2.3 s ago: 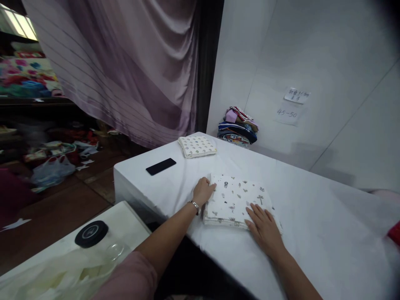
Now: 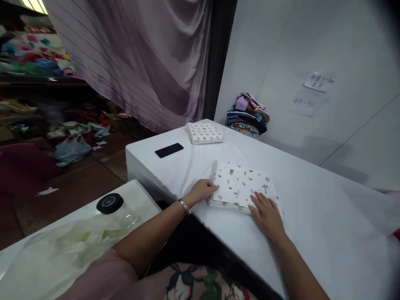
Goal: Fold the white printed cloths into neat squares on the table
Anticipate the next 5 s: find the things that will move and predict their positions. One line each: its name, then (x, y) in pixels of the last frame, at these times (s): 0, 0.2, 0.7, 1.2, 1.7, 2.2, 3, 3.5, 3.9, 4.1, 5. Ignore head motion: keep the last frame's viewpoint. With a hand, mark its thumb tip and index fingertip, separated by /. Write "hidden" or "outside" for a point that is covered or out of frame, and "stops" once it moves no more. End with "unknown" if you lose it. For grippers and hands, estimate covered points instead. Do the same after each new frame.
left hand: (218, 187)/(211, 192) (214, 192)/(209, 198) (212, 195)/(210, 202) (211, 198)/(210, 203) (213, 195)/(209, 203) (209, 195)/(208, 200) (209, 195)/(209, 199) (227, 179)/(226, 174) (228, 185)/(228, 175) (228, 184)/(228, 175) (232, 172)/(228, 162)
right hand: (251, 207)/(250, 196) (250, 206)/(249, 197) (215, 200)/(213, 196) (215, 199)/(211, 197) (217, 204)/(211, 196) (252, 214)/(247, 205) (256, 192)/(252, 187) (227, 206)/(226, 190) (242, 180)/(242, 173) (254, 177)/(258, 170) (253, 178)/(257, 171)

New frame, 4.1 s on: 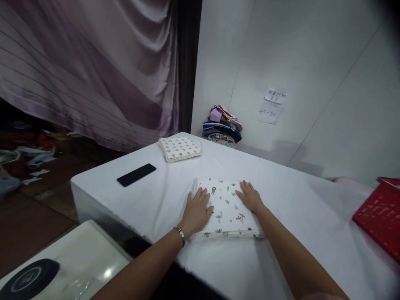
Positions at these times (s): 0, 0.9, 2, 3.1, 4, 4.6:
white cloth with plant and flamingo print: (226, 208) (226, 208) (226, 208) (226, 208) (240, 212) (241, 211)
left hand: (211, 206)/(210, 195) (214, 190)/(209, 179) (214, 189)/(209, 179) (211, 187)/(207, 178) (213, 218)/(207, 200) (213, 214)/(212, 204)
right hand: (236, 191)/(239, 182) (236, 192)/(239, 183) (217, 189)/(220, 180) (250, 212)/(253, 202) (272, 209)/(274, 202) (222, 255)/(219, 227)

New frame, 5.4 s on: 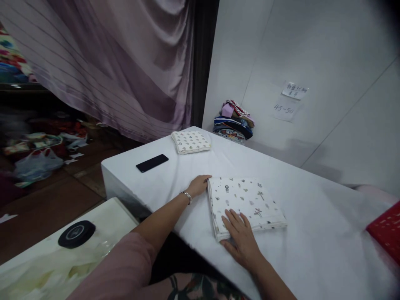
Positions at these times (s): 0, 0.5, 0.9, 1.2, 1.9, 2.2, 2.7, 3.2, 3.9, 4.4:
left hand: (206, 182)/(212, 177) (207, 182)/(211, 178) (207, 183)/(211, 177) (207, 182)/(211, 178) (206, 182)/(211, 179) (205, 184)/(211, 177) (207, 186)/(214, 186) (208, 198)/(220, 194) (208, 207)/(221, 201) (210, 222)/(225, 217)
right hand: (225, 239)/(222, 218) (226, 238)/(221, 221) (226, 238)/(221, 220) (225, 238)/(218, 225) (226, 238)/(218, 227) (226, 239)/(217, 227) (226, 239)/(218, 227) (226, 239)/(218, 227) (237, 246)/(233, 223) (264, 229)/(262, 213)

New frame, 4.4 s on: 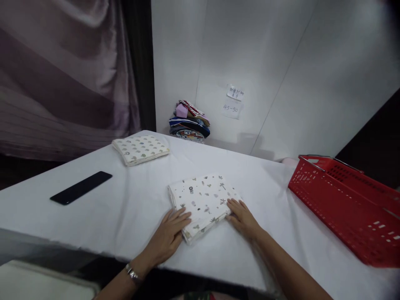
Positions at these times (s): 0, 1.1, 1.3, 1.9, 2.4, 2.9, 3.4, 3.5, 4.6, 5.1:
white cloth with plant and flamingo print: (204, 203) (214, 203) (211, 203) (215, 199) stops
left hand: (178, 233)/(193, 221) (188, 203)/(185, 200) (188, 206)/(185, 198) (181, 208)/(187, 198) (179, 207)/(185, 201) (200, 201)/(200, 190) (198, 202)/(198, 191) (198, 202)/(198, 191) (205, 197)/(199, 185) (206, 197)/(199, 185)
right hand: (230, 216)/(226, 203) (236, 183)/(238, 176) (223, 190)/(222, 181) (213, 227)/(203, 213) (212, 230)/(202, 216) (210, 232)/(201, 217) (199, 186)/(202, 176) (198, 183)/(202, 175) (204, 178)/(208, 171) (204, 185)/(207, 177)

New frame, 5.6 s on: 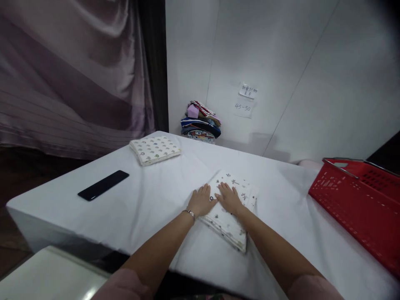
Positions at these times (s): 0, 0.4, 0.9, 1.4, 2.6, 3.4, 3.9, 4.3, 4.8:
white cloth with plant and flamingo print: (228, 208) (228, 208) (228, 208) (228, 208) (228, 200) (238, 199) (248, 190) (238, 209) (227, 210)
left hand: (216, 199)/(210, 187) (216, 199)/(210, 187) (216, 199)/(210, 186) (216, 199)/(210, 187) (213, 226)/(223, 212) (233, 202)/(236, 198) (234, 182)/(231, 179) (215, 183)/(212, 188) (205, 190)/(200, 184)
right hand: (216, 194)/(218, 185) (218, 201)/(220, 190) (217, 212)/(219, 198) (220, 242)/(217, 219) (237, 231)/(221, 210) (250, 224)/(262, 199) (267, 216)/(268, 198) (269, 184)/(265, 172) (240, 205)/(237, 197)

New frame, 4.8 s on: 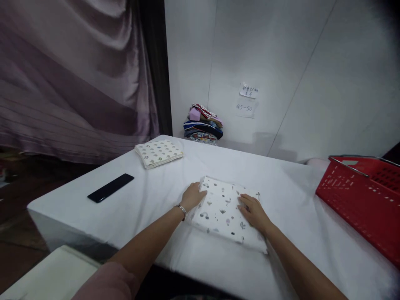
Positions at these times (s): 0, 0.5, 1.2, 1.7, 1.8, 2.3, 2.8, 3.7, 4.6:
left hand: (206, 191)/(201, 185) (207, 183)/(210, 181) (209, 183)/(211, 181) (207, 182)/(210, 182) (208, 178)/(211, 178) (209, 177)/(210, 176) (211, 175)/(211, 169) (223, 190)/(220, 181) (221, 188)/(217, 177)
right hand: (241, 206)/(238, 198) (246, 193)/(244, 191) (246, 194)/(242, 191) (246, 195)/(244, 193) (247, 192)/(246, 194) (247, 187)/(248, 190) (246, 187)/(246, 191) (234, 196)/(237, 187) (234, 195)/(238, 186)

